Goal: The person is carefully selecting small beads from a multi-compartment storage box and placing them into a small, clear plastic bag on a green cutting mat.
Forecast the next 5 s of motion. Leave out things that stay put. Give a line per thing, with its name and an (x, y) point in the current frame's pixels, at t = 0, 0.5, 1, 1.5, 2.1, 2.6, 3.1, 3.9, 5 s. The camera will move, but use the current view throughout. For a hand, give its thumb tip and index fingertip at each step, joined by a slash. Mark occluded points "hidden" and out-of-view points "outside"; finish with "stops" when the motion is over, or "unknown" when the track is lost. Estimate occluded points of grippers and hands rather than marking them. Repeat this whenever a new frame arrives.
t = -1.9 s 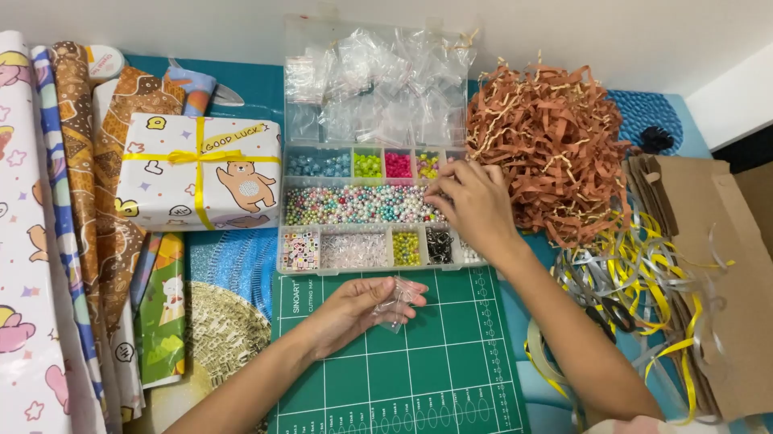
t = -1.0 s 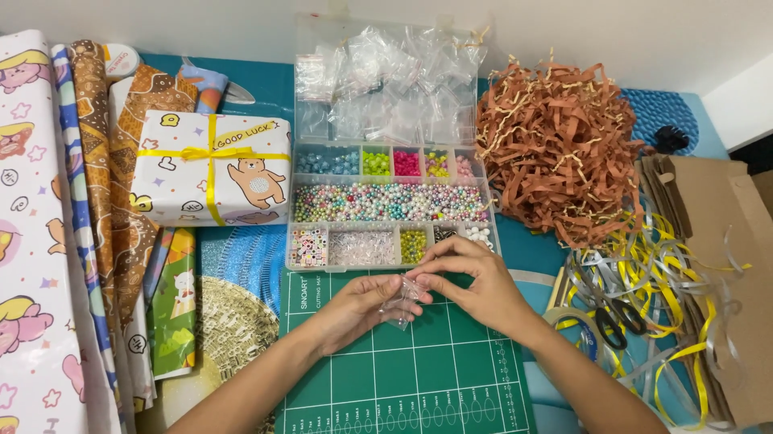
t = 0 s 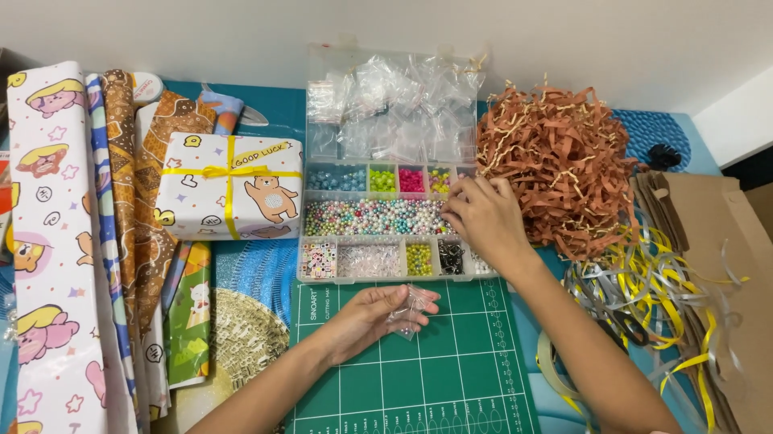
right hand: (443, 216)/(445, 208) (443, 216)/(441, 210) (434, 223)/(436, 214) (432, 294)/(422, 287) (470, 216)/(464, 206) (449, 215)/(446, 208) (433, 285)/(429, 277) (447, 208)/(445, 198) (439, 206)/(442, 196)

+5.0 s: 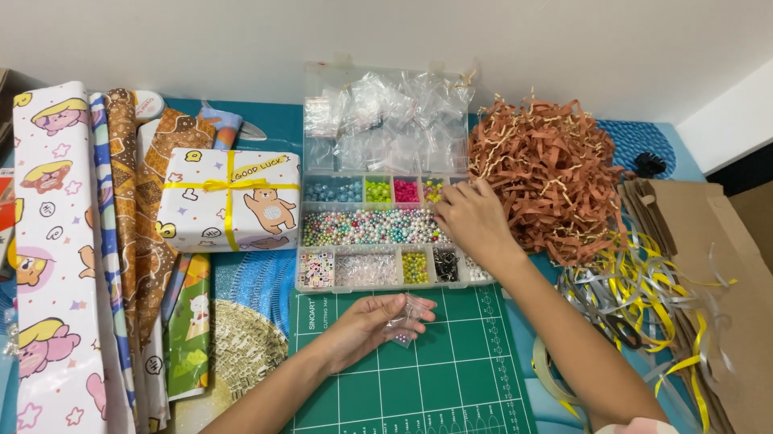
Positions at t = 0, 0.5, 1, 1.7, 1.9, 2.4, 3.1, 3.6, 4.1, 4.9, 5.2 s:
right hand: (433, 215)/(436, 206) (420, 247)/(409, 238) (416, 238)/(413, 230) (426, 242)/(426, 245) (426, 238)/(429, 244) (431, 243)/(434, 244) (425, 297)/(418, 298) (422, 234)/(416, 233) (403, 221)/(403, 210) (427, 304)/(415, 299) (424, 229)/(418, 222)

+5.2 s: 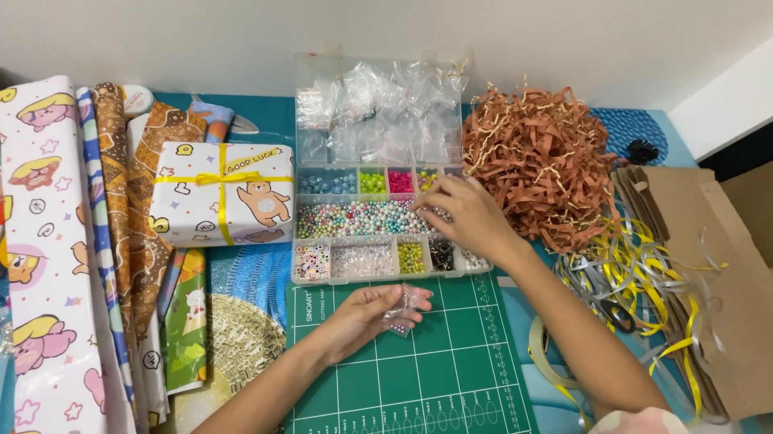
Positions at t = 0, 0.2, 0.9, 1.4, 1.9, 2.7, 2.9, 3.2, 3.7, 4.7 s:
right hand: (419, 219)/(413, 213) (403, 212)/(400, 198) (416, 255)/(413, 252) (427, 294)/(412, 291) (458, 221)/(456, 207) (425, 292)/(414, 290) (432, 271)/(424, 266) (436, 204)/(433, 198) (453, 199)/(438, 198) (421, 290)/(413, 289)

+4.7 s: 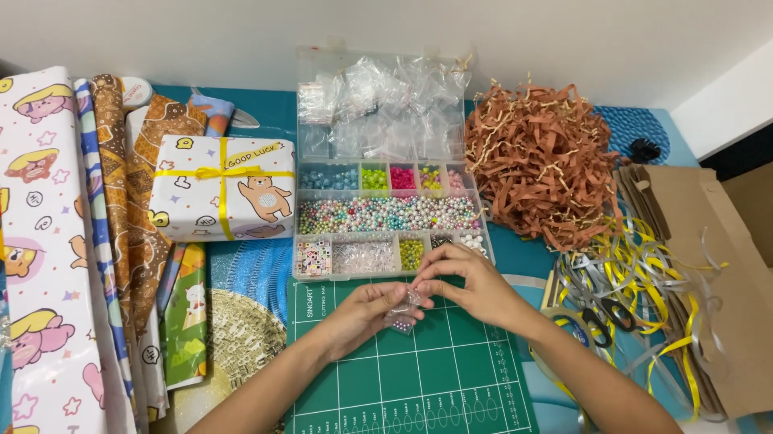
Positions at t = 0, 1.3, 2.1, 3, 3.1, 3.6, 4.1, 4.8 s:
right hand: (421, 287)/(413, 286) (439, 195)/(424, 191) (461, 239)/(451, 230) (460, 211)/(453, 204) (465, 215)/(453, 204) (466, 198)/(455, 198) (439, 250)/(435, 243) (425, 282)/(413, 280)

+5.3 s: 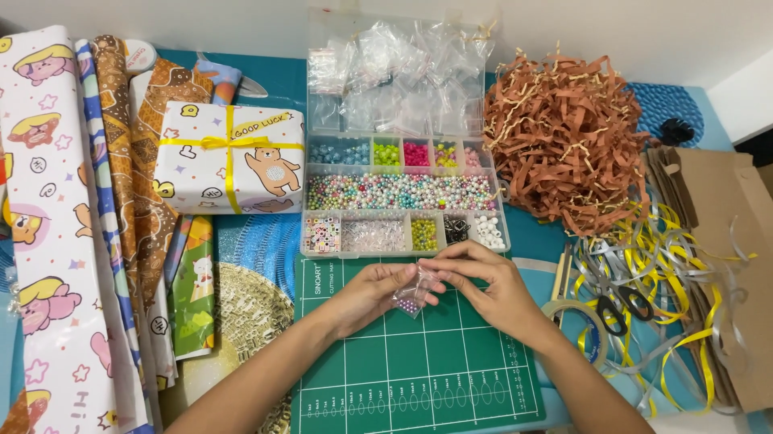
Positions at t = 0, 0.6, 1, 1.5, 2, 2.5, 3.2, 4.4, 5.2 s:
right hand: (442, 271)/(425, 262) (480, 243)/(467, 235) (480, 241)/(466, 235) (471, 248)/(453, 249) (474, 246)/(461, 243) (489, 239)/(478, 232) (434, 204)/(432, 193) (442, 265)/(429, 262) (437, 185)/(438, 186)

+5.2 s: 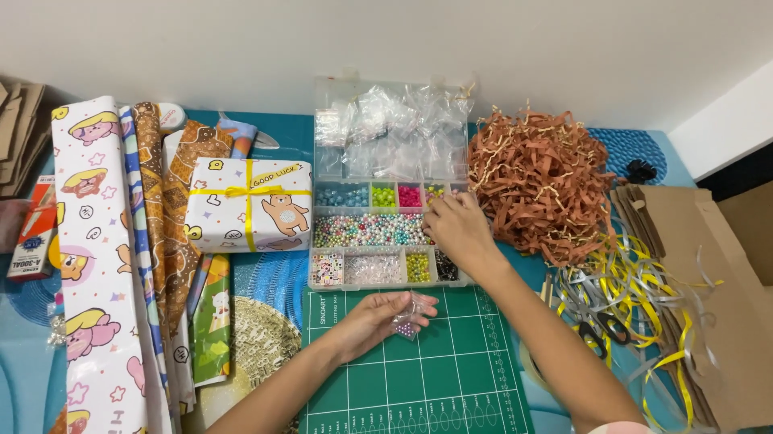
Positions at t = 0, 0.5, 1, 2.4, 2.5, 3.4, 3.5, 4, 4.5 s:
right hand: (429, 221)/(430, 222) (426, 304)/(419, 297) (488, 238)/(485, 235) (458, 229)/(449, 228) (470, 218)/(467, 215) (471, 218)/(471, 218) (478, 220)/(475, 222) (475, 216)/(475, 219) (476, 222)/(471, 211)

